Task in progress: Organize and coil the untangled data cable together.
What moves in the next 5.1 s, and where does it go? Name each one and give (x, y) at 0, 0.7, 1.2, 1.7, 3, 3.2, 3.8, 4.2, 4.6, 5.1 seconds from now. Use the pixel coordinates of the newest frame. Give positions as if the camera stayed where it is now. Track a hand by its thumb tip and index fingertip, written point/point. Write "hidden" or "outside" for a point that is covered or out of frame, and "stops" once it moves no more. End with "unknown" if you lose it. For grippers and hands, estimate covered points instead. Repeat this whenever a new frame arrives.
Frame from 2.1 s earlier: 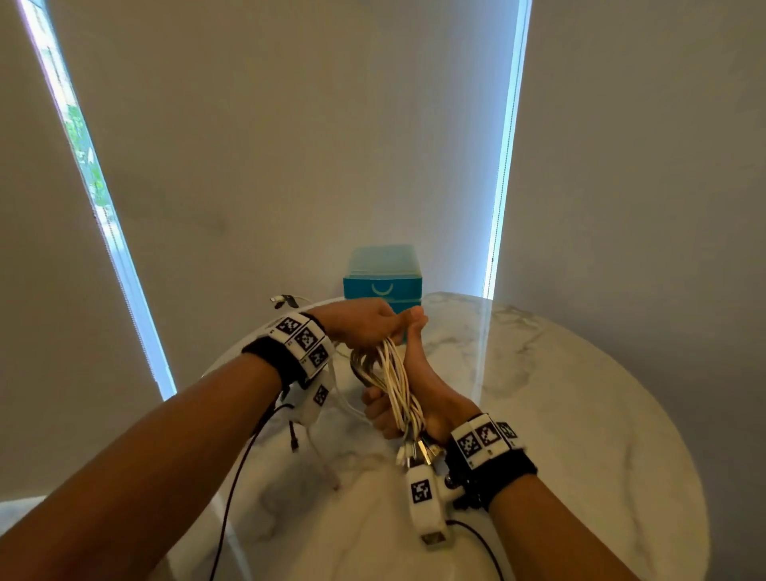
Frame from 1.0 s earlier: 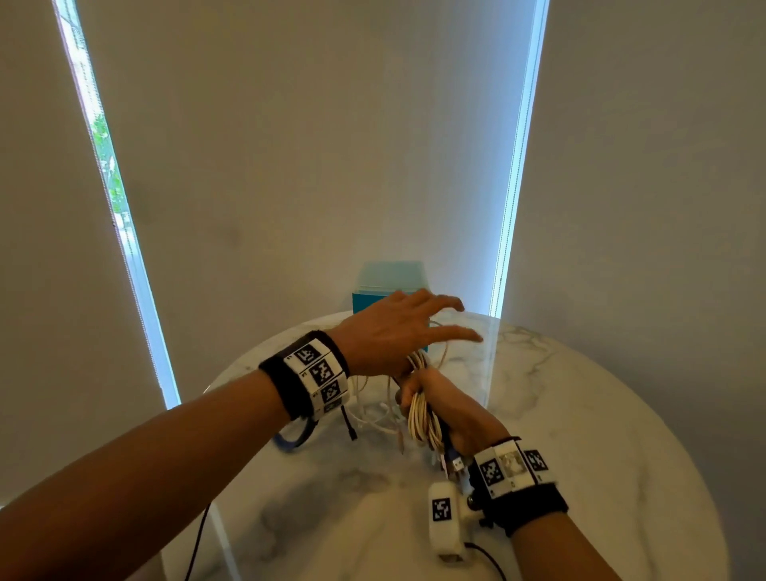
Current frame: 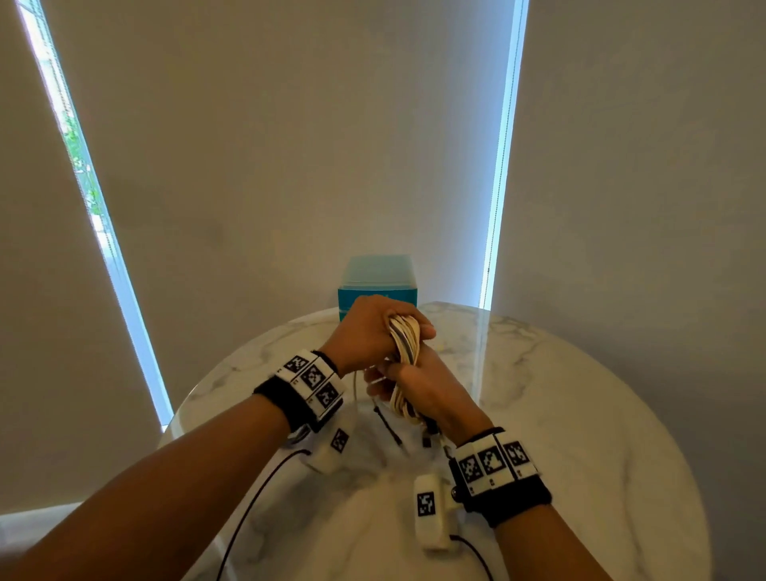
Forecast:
bundle of white and black data cables: (406, 353) (413, 346) (419, 343) (419, 363) (475, 355) (475, 353) (489, 334) (478, 325) (440, 374) (421, 408)
left hand: (422, 336)/(428, 326) (424, 342)/(444, 327) (444, 329)/(433, 321) (433, 329)/(449, 316) (439, 367)/(446, 355) (443, 385)/(444, 363) (435, 386)/(435, 376) (453, 383)/(420, 384) (436, 338)/(395, 376) (443, 341)/(401, 362)
right hand: (386, 362)/(379, 359) (380, 370)/(392, 365) (381, 358)/(402, 348) (389, 353)/(388, 349) (470, 319)/(462, 330) (459, 310)/(464, 338) (460, 312)/(460, 332) (447, 313)/(465, 326) (435, 320)/(426, 371) (373, 393)/(379, 376)

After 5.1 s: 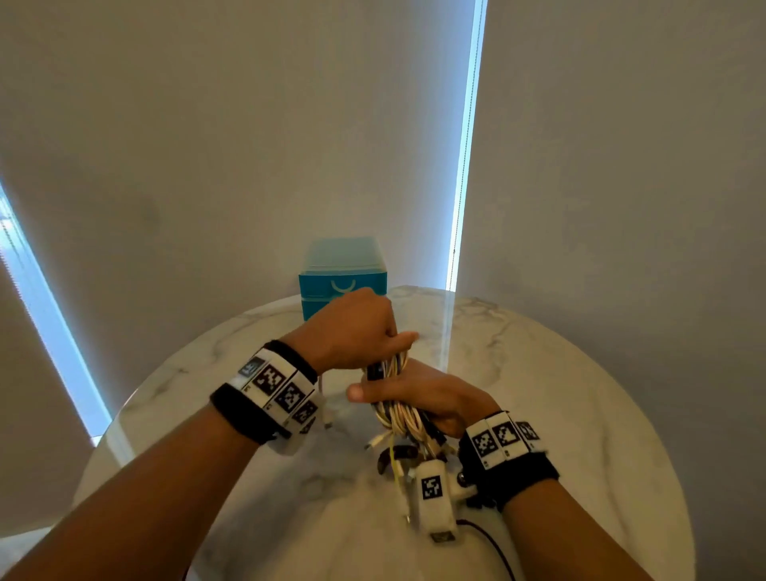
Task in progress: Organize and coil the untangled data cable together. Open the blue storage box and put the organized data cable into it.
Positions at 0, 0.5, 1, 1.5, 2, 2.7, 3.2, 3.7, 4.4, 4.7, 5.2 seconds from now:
bundle of white and black data cables: (400, 405) (424, 368) (427, 368) (419, 366) (413, 369) (394, 352) (401, 348) (419, 317) (446, 315) (400, 213) (378, 304)
blue plastic drawer: (342, 284) (342, 284) (342, 284) (342, 284) (342, 284) (356, 280) (373, 310) (356, 312) (384, 373) stops
blue storage box with translucent frame: (342, 280) (342, 280) (342, 280) (342, 280) (342, 280) (342, 280) (342, 280) (348, 266) (331, 284) (332, 295) (323, 316)
left hand: (421, 329)/(376, 355) (426, 312)/(424, 312) (407, 309)/(412, 310) (393, 330)/(395, 332) (395, 321)/(396, 308) (347, 312)/(345, 285) (311, 276)/(323, 305) (305, 303)/(327, 306) (286, 289)/(307, 321) (299, 297)/(305, 335) (318, 299)/(302, 340)
right hand: (346, 392)/(350, 372) (395, 367)/(388, 357) (402, 358)/(397, 347) (392, 345)/(387, 341) (379, 340)/(379, 348) (390, 312)/(377, 315) (397, 312)/(385, 317) (395, 312)/(380, 314) (416, 300)/(422, 310) (365, 222)/(373, 232) (365, 342)/(387, 334)

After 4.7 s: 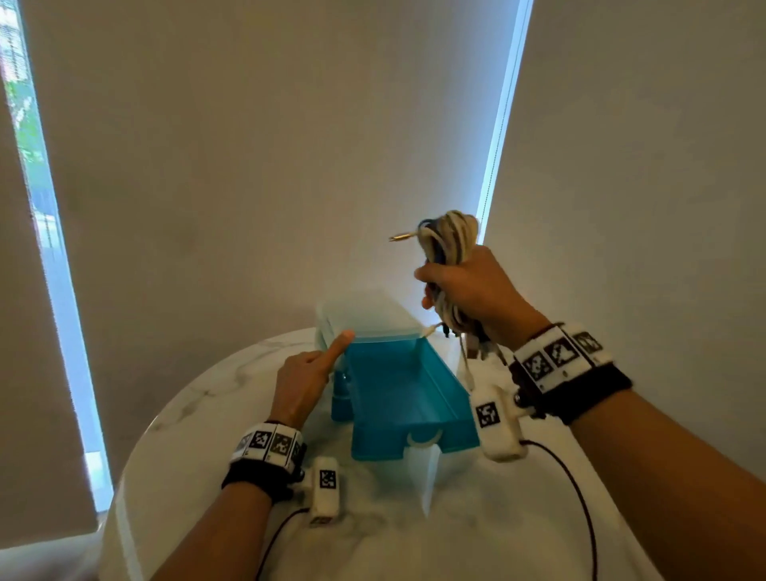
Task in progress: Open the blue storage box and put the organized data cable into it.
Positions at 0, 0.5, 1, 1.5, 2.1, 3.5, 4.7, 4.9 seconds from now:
bundle of white and black data cables: (451, 270) (419, 347) (432, 363) (440, 382) (450, 378) (427, 372) (411, 368) (413, 362)
blue storage box with translucent frame: (365, 333) (353, 353) (360, 356) (359, 356) (362, 357) (377, 351) stops
left hand: (343, 333)/(338, 369) (361, 337)/(339, 374) (379, 356)/(353, 379) (373, 352)/(351, 381) (386, 348)/(348, 367) (408, 349)/(395, 314) (403, 338)/(401, 307) (407, 334)/(401, 309)
right hand: (419, 274)/(424, 283) (405, 382)/(426, 377) (397, 377)/(442, 333) (406, 348)/(416, 384) (426, 342)/(456, 366) (418, 333)/(443, 340) (403, 340)/(415, 336) (412, 341)/(414, 346)

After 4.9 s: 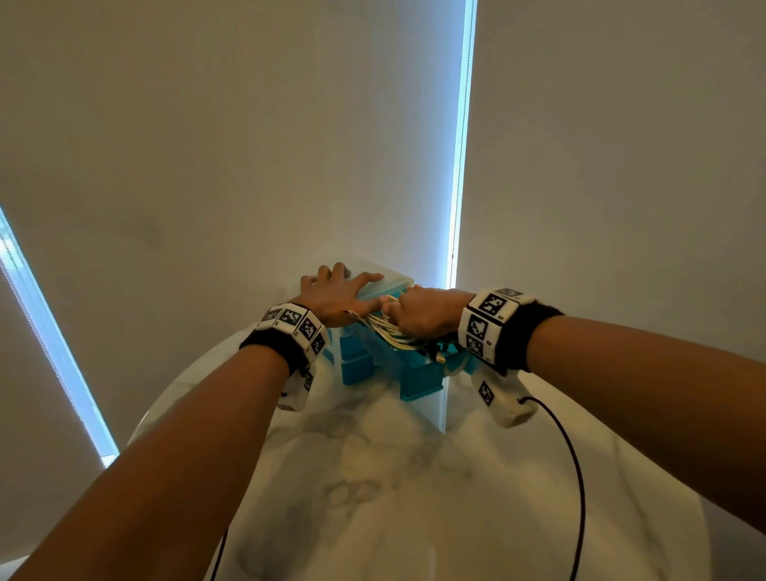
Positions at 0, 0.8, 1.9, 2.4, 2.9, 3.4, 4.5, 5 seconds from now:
bundle of white and black data cables: (395, 328) (399, 330) (399, 313) (398, 317) (400, 310) (402, 313) (396, 308) (392, 306)
blue plastic drawer: (415, 356) (425, 356) (427, 336) (424, 337) (423, 335) (417, 335) (401, 325) (408, 323)
left hand: (386, 300)/(379, 276) (385, 303)/(378, 276) (389, 295)/(377, 277) (392, 285)/(375, 275) (390, 283)/(371, 277) (395, 294)/(371, 275) (391, 291)/(370, 275) (385, 293)/(369, 273)
right hand: (391, 307)/(396, 311) (428, 404)/(379, 316) (441, 380)/(394, 310) (409, 377)/(387, 297) (407, 373)/(387, 316) (403, 371)/(385, 318) (393, 348)/(413, 296) (420, 336)/(416, 311)

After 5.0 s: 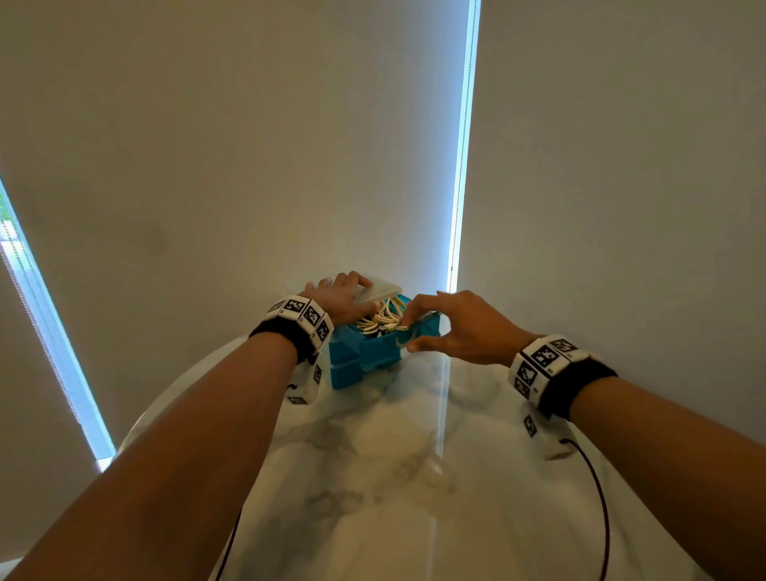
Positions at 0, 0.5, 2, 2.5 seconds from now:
blue plastic drawer: (391, 337) (379, 335) (370, 324) (365, 318)
left hand: (379, 304)/(364, 283) (380, 304)/(365, 283) (375, 314)/(368, 285) (365, 326)/(370, 291)
right hand: (410, 348)/(406, 324) (420, 343)/(379, 323) (392, 317)/(403, 304) (389, 315)/(410, 299)

